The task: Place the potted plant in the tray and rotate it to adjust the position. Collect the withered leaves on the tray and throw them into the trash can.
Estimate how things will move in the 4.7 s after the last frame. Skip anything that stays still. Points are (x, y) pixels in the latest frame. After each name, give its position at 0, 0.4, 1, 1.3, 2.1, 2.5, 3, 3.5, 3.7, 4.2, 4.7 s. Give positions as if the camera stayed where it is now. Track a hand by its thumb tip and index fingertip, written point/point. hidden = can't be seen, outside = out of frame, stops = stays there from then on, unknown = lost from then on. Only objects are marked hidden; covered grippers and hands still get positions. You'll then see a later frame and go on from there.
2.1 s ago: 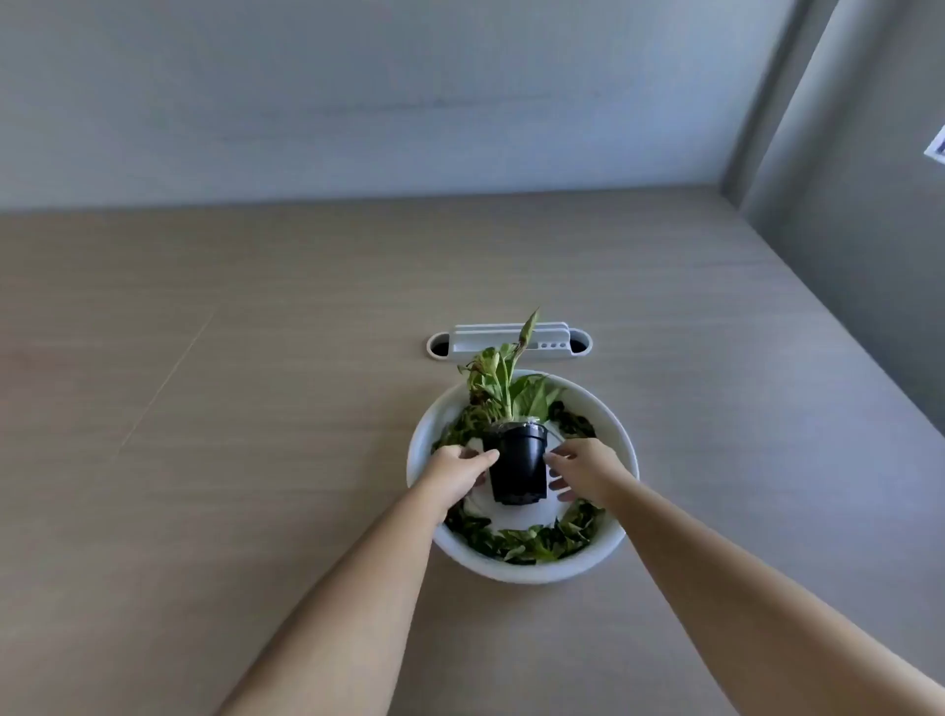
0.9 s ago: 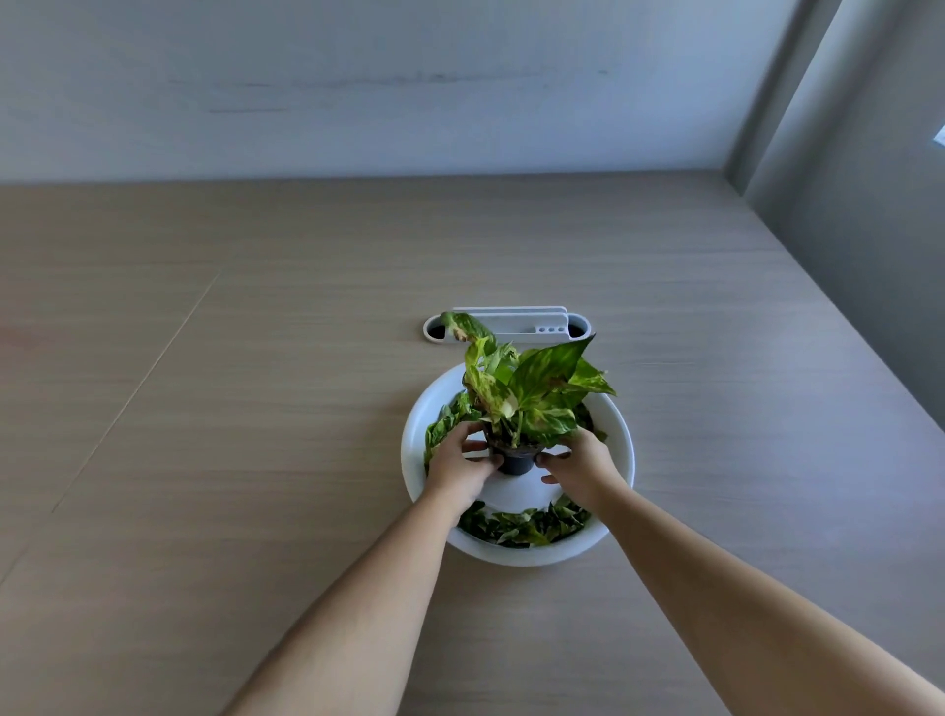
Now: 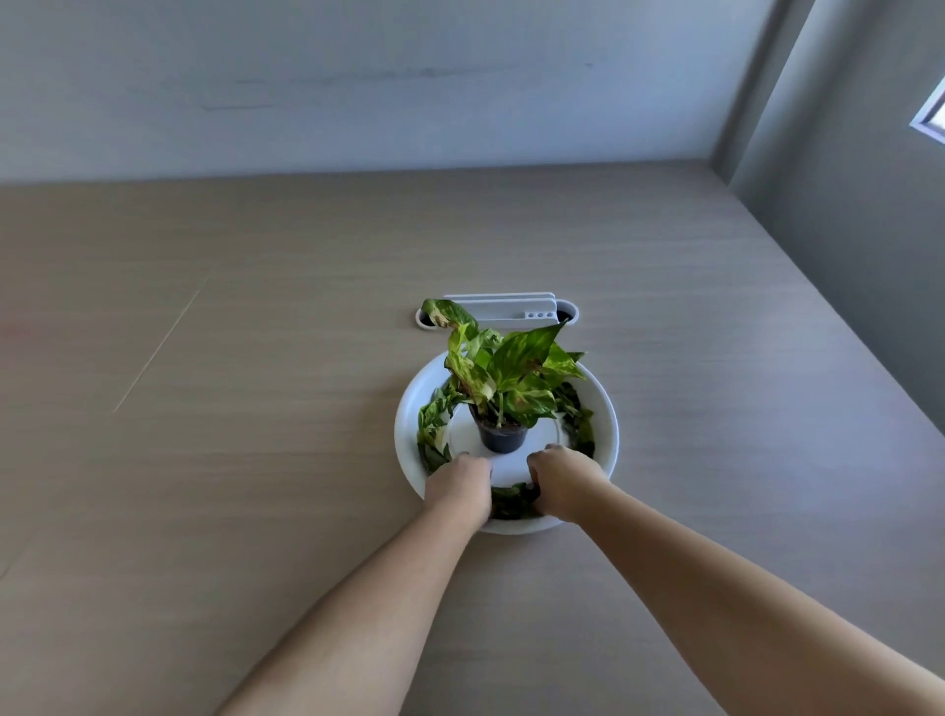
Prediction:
bunch of withered leaves: (483, 500) (490, 481) (543, 487) (789, 567) outside outside hidden hidden hidden hidden hidden
bunch of withered leaves: (532, 497) (540, 484) (609, 480) (884, 590) outside outside hidden hidden hidden hidden hidden
left hand: (466, 494)/(480, 491) (470, 474)/(490, 476) (530, 479)/(544, 489) (765, 547)/(791, 563) outside outside outside (858, 614)/(834, 595) (602, 530)/(594, 525) (477, 500)/(463, 467) (447, 472)/(461, 481)
right hand: (544, 492)/(542, 482) (553, 467)/(543, 471) (627, 473)/(615, 474) (909, 585)/(898, 577) outside outside outside outside (752, 582)/(718, 576) (516, 507)/(516, 487) (534, 482)/(518, 484)

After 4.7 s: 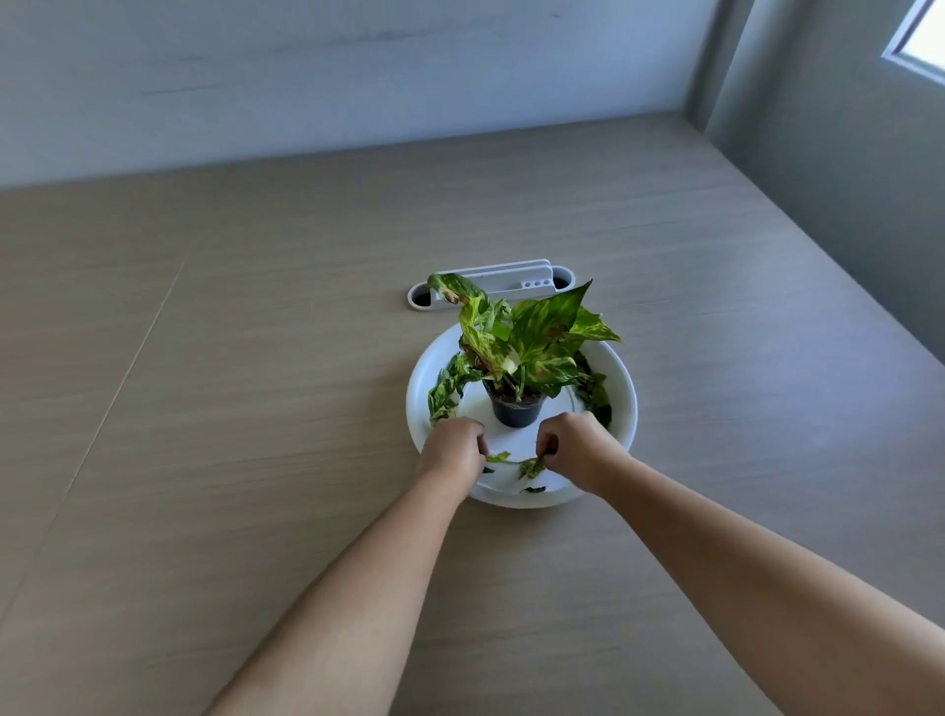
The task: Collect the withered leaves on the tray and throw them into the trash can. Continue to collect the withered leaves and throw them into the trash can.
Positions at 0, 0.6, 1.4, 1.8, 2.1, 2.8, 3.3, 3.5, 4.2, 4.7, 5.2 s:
bunch of withered leaves: (495, 459) (496, 466) (699, 491) outside outside hidden hidden hidden hidden hidden hidden
bunch of withered leaves: (533, 465) (533, 471) (746, 487) outside outside hidden hidden hidden hidden hidden hidden
left hand: (467, 453)/(482, 460) (467, 459)/(484, 466) (676, 488)/(694, 491) outside outside outside outside outside (470, 465)/(466, 435) (476, 467)/(471, 448) (470, 444)/(473, 443)
right hand: (558, 451)/(542, 455) (556, 458)/(541, 461) (761, 488)/(754, 490) outside outside outside outside outside (568, 468)/(553, 453) (531, 482)/(521, 464) (541, 457)/(533, 463)

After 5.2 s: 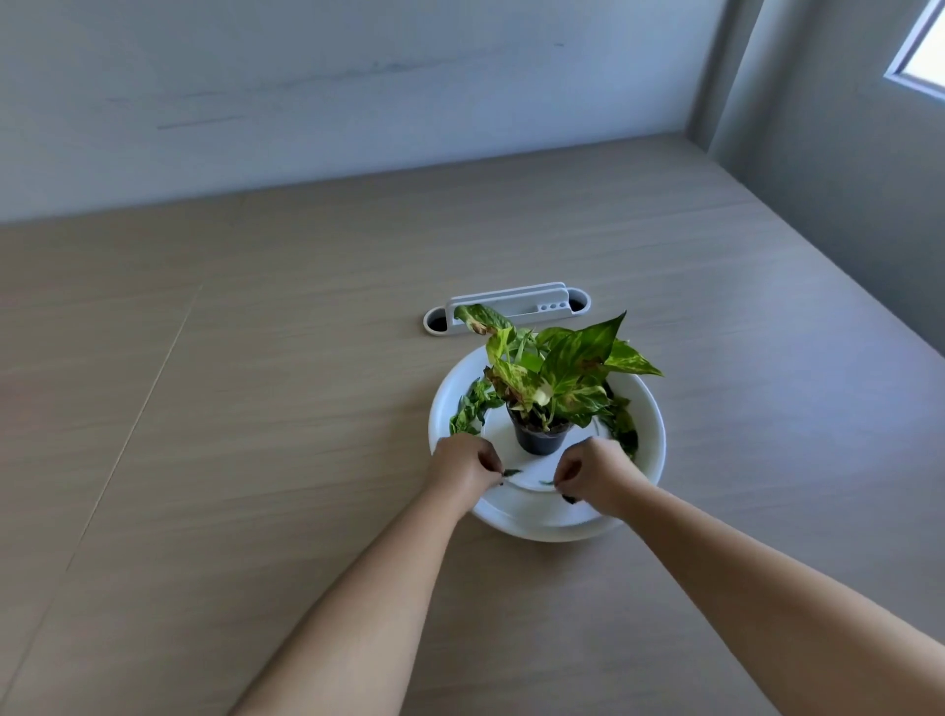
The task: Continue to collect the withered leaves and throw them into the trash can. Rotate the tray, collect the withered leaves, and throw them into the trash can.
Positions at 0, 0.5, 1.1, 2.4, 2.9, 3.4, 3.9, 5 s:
bunch of withered leaves: (508, 472) (572, 487) outside hidden hidden hidden hidden hidden
bunch of withered leaves: (555, 484) (640, 487) outside hidden hidden hidden hidden hidden
left hand: (495, 473)/(498, 472) (562, 494)/(566, 494) outside outside (752, 517)/(731, 495) (476, 515)/(480, 489) (471, 507)/(475, 486) (497, 506)/(500, 488)
right hand: (569, 485)/(561, 492) (647, 482)/(640, 483) outside outside (918, 545)/(889, 537) (608, 532)/(583, 520) (596, 524)/(578, 517) (605, 514)/(590, 500)

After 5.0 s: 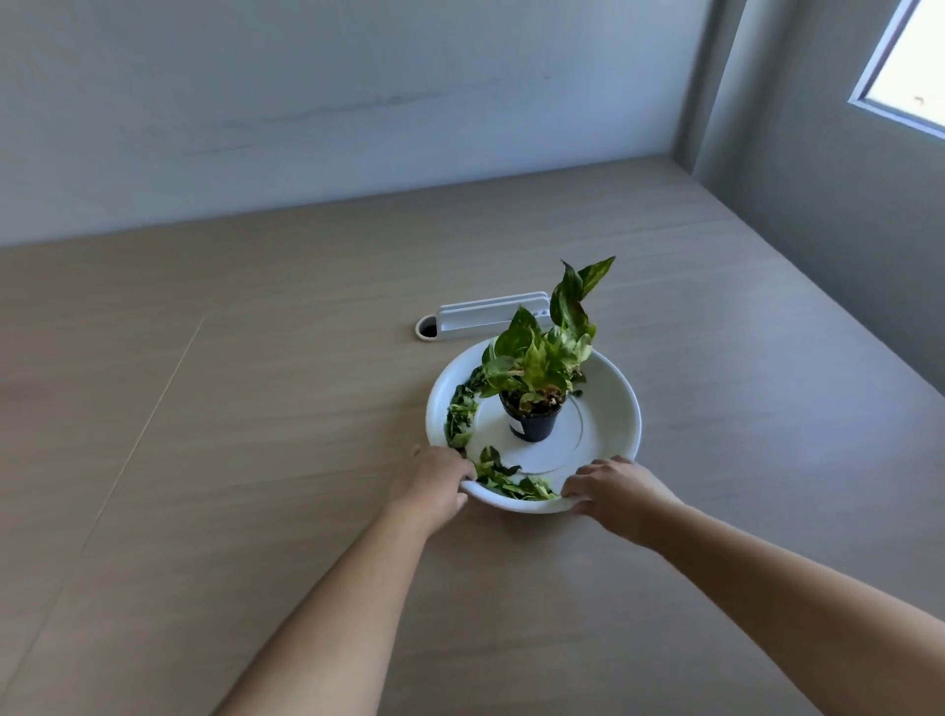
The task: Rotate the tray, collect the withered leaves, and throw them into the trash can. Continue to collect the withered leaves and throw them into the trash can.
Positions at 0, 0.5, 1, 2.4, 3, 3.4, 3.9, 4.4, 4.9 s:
bunch of withered leaves: (498, 475) (528, 483) (523, 480) outside outside hidden hidden hidden hidden
bunch of withered leaves: (534, 489) (552, 486) (562, 479) outside hidden hidden hidden hidden hidden
bunch of withered leaves: hidden hidden hidden hidden hidden hidden (622, 516) (542, 483) (535, 482)
bunch of withered leaves: hidden hidden hidden hidden hidden hidden (661, 511) (579, 480) (569, 471)
left hand: (472, 491)/(477, 475) (511, 479)/(530, 466) (500, 477)/(514, 481) outside outside outside (874, 513)/(842, 490) (539, 490)/(531, 455) (518, 476)/(526, 472)
right hand: (570, 498)/(558, 487) (548, 486)/(551, 473) (575, 469)/(560, 477) outside outside outside outside (587, 474)/(571, 461) (580, 470)/(567, 482)

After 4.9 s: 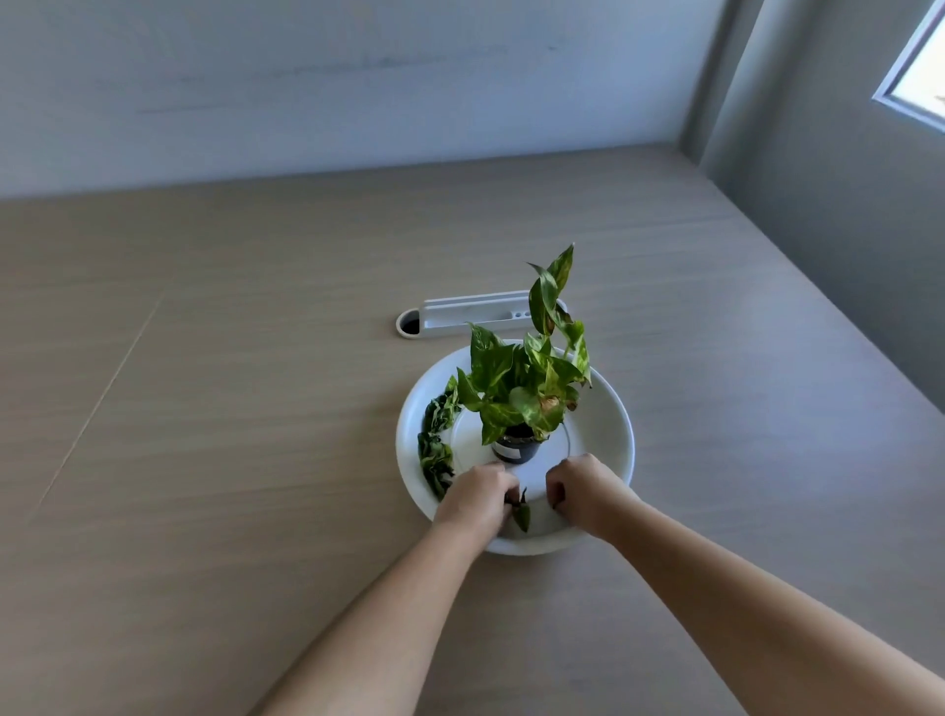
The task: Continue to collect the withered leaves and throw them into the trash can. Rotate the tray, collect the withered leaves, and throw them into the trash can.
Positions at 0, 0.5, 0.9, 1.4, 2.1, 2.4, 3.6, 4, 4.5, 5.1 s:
bunch of withered leaves: (520, 511) (521, 496) (771, 542) outside outside hidden hidden hidden hidden hidden
bunch of withered leaves: (558, 502) (601, 484) (877, 564) outside hidden hidden hidden hidden hidden hidden
left hand: (501, 500)/(510, 495) (510, 495)/(511, 492) (735, 538)/(747, 540) outside outside outside (467, 537)/(457, 518) (506, 554)/(488, 518) (514, 559)/(489, 530) (481, 511)/(501, 503)
right hand: (569, 497)/(554, 510) (599, 474)/(592, 473) (842, 541)/(838, 539) outside outside outside (549, 549)/(521, 534) (601, 507)/(569, 493) (612, 496)/(580, 496) (549, 507)/(534, 507)

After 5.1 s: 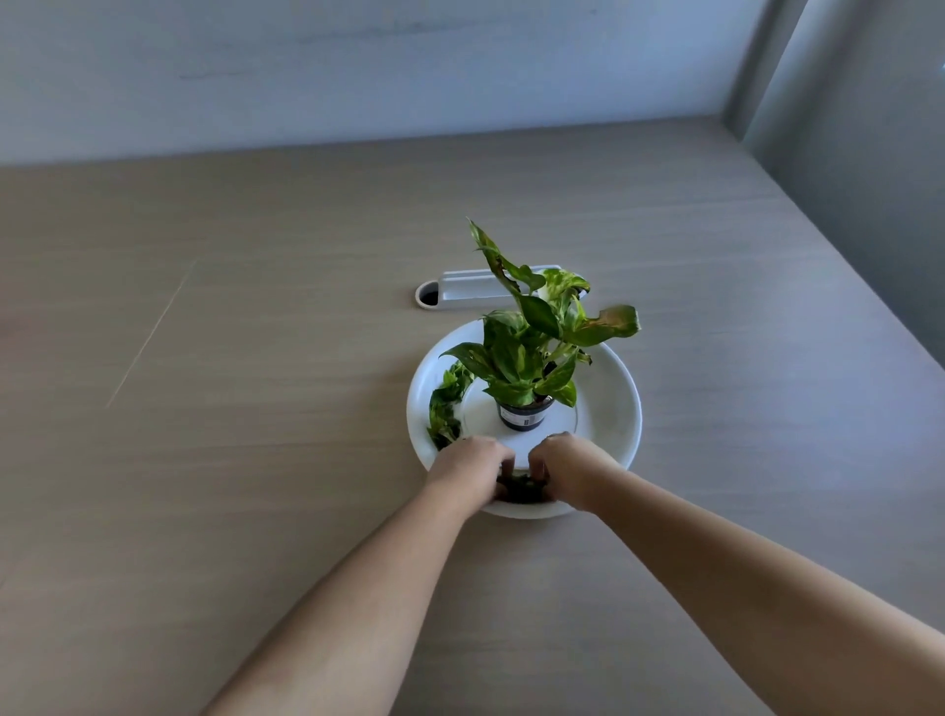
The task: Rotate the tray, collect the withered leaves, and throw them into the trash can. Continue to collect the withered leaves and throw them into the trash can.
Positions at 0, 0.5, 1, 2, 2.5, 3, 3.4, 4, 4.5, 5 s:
bunch of withered leaves: (505, 484) (502, 464) (731, 540) outside hidden hidden hidden hidden hidden hidden
bunch of withered leaves: (534, 486) (558, 464) (818, 544) outside hidden hidden hidden hidden hidden hidden
bunch of withered leaves: hidden hidden hidden hidden hidden hidden (485, 485) (485, 478) (470, 464) (476, 470)
bunch of withered leaves: hidden hidden hidden hidden hidden hidden (520, 501) (514, 486) (504, 484) (534, 465)
left hand: (486, 478)/(506, 472) (484, 452)/(499, 457) (701, 529)/(725, 534) outside outside (909, 602)/(895, 591) (482, 493)/(481, 478) (470, 462)/(479, 458) (466, 451)/(467, 452) (473, 453)/(477, 452)
right hand: (553, 479)/(538, 479) (569, 457)/(557, 457) (837, 545)/(815, 539) outside outside outside (624, 499)/(597, 497) (534, 480)/(534, 465) (530, 479)/(496, 470) (550, 470)/(542, 467)

